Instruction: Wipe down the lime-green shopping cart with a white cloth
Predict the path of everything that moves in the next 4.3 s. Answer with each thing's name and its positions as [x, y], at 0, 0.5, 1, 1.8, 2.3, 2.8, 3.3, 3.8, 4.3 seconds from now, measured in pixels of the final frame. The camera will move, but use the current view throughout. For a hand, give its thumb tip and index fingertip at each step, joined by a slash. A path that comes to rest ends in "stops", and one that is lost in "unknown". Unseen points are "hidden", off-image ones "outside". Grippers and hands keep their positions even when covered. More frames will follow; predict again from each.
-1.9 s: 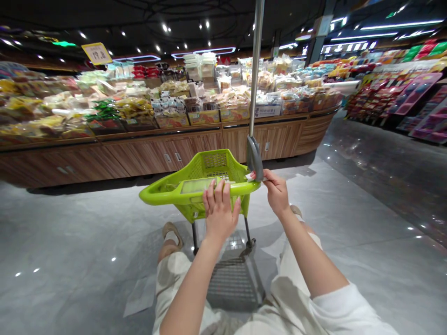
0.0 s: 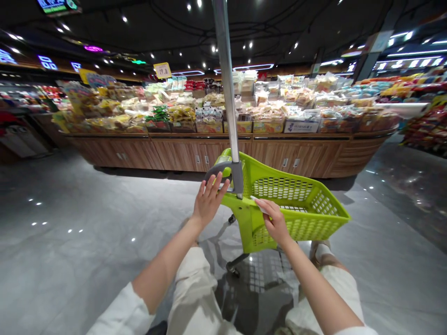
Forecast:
lime-green shopping cart: [274, 207] [271, 208] [267, 208] [265, 209] [263, 206] stops
white cloth: [256, 200] [247, 178] [225, 183] [223, 189] [226, 187] [225, 170] [223, 168] [225, 164] [224, 162]
left hand: [215, 194]/[228, 181] [212, 190]/[218, 175] [212, 190]/[218, 175] [214, 190]/[219, 176] [214, 190]/[220, 174] [215, 189]/[220, 174] [215, 190]/[220, 174] [214, 190]/[219, 174] [213, 189]/[216, 174]
right hand: [266, 214]/[255, 201] [262, 190]/[246, 180] [240, 192]/[224, 189] [238, 198]/[222, 195] [240, 196]/[225, 193] [240, 183]/[223, 180] [240, 181]/[223, 177] [240, 179]/[224, 175] [241, 177]/[224, 172]

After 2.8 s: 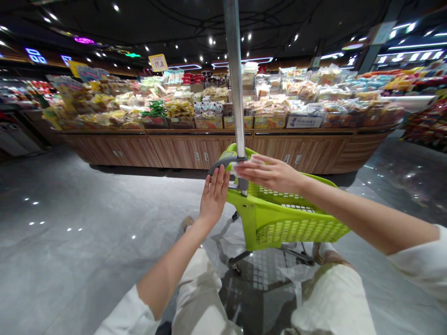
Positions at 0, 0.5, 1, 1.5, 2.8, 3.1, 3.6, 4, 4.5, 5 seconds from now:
white cloth: [235, 167] [233, 166] [235, 161] [235, 158] [232, 156] [232, 171] [234, 169] [235, 189] [236, 177] [261, 190]
right hand: [252, 183]/[234, 180] [252, 180]/[234, 176] [253, 178]/[235, 174] [253, 176]/[235, 170] [251, 173]/[232, 169] [250, 185]/[232, 184] [252, 183]/[235, 180] [251, 200]/[235, 198] [252, 188]/[235, 185] [273, 210]/[260, 194]

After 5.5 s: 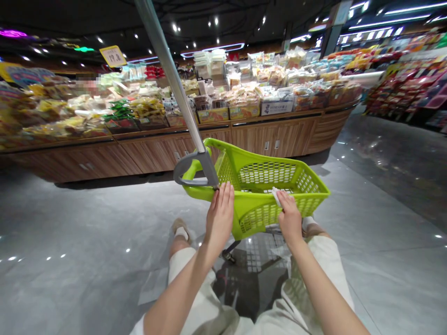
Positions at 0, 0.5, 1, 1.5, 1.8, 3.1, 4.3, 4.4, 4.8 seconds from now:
lime-green shopping cart: [253, 193] [249, 192] [246, 191] stops
white cloth: [276, 195] [259, 194] [232, 191] [230, 190] [256, 192] [237, 193] hidden hidden [261, 193]
right hand: [282, 212]/[273, 190] [273, 212]/[261, 192] [242, 210]/[228, 189] [240, 207]/[228, 188] [270, 210]/[258, 190] [249, 208]/[236, 190] [239, 207]/[227, 189] [239, 209]/[225, 190] [268, 210]/[258, 189]

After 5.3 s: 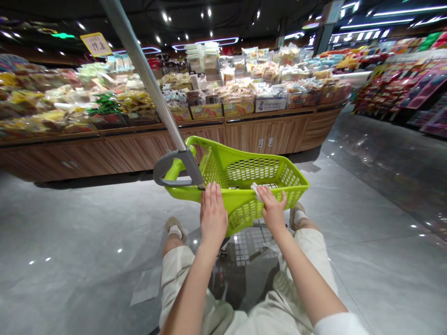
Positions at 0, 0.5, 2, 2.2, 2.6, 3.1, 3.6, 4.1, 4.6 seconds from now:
white cloth: [256, 189] [226, 189] [253, 189] [263, 189] [233, 190] [222, 190] [262, 189] [246, 187] [241, 189]
right hand: [269, 207]/[256, 186] [238, 208]/[223, 187] [266, 208]/[252, 187] [269, 206]/[259, 187] [247, 209]/[232, 188] [233, 208]/[221, 188] [270, 207]/[260, 187] [252, 194]/[249, 182] [248, 190]/[242, 185]

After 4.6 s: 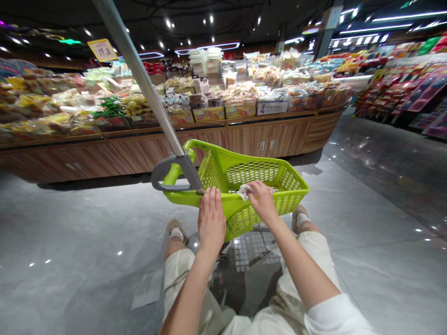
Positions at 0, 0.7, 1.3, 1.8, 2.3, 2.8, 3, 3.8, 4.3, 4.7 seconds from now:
white cloth: [244, 192] [239, 193] [231, 195] [247, 196] [261, 196] [229, 196] [254, 196] [262, 195] [237, 196] [243, 196]
right hand: [251, 193]/[245, 188] [247, 200]/[232, 192] [243, 205]/[226, 191] [254, 208]/[244, 189] [272, 211]/[260, 191] [240, 211]/[226, 191] [265, 212]/[252, 190] [270, 211]/[261, 189] [249, 215]/[237, 191] [251, 211]/[242, 188]

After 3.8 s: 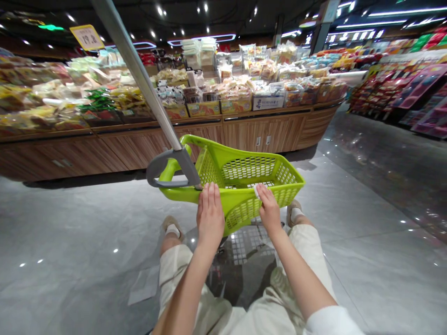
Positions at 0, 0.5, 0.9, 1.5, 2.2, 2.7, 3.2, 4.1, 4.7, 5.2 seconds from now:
white cloth: [257, 190] [232, 192] [238, 191] [259, 190] [261, 190] [235, 192] [221, 188] [229, 193] [221, 193] [255, 191]
right hand: [265, 206]/[256, 184] [244, 210]/[231, 186] [246, 207]/[237, 184] [266, 205]/[258, 184] [268, 205]/[258, 185] [247, 208]/[233, 187] [228, 207]/[216, 186] [241, 208]/[227, 187] [230, 205]/[216, 187] [260, 201]/[251, 184]

